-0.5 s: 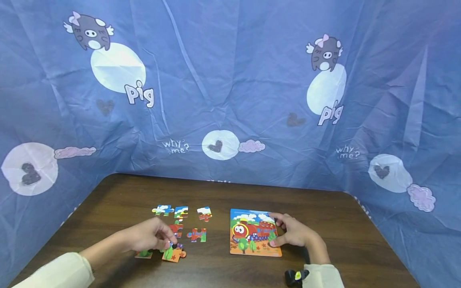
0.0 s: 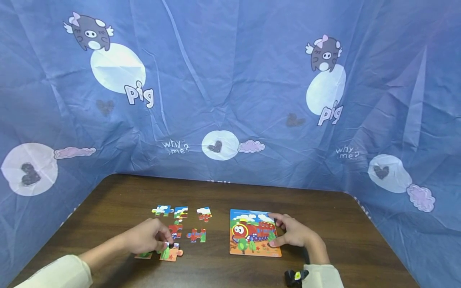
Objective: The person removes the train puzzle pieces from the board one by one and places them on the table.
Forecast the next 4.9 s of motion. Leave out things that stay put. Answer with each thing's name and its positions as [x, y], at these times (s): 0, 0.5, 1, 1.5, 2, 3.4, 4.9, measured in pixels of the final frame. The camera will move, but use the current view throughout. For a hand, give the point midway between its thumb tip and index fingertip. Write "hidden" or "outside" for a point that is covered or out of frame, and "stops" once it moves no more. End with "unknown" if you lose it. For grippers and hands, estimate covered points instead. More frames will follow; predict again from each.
left hand: [170, 242] [171, 244] [190, 242] [222, 240] [246, 239] [260, 240] [262, 232]

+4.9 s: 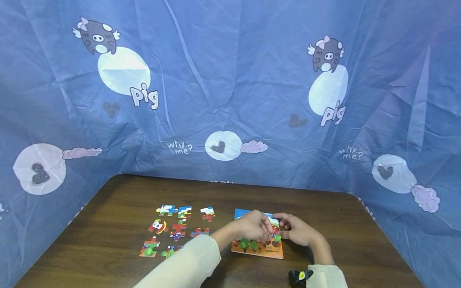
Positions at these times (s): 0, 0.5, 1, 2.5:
orange corner puzzle piece with green bush: [273, 242] [267, 243] [249, 244] [200, 253]
left hand: [265, 232] [261, 230] [245, 231] [198, 241]

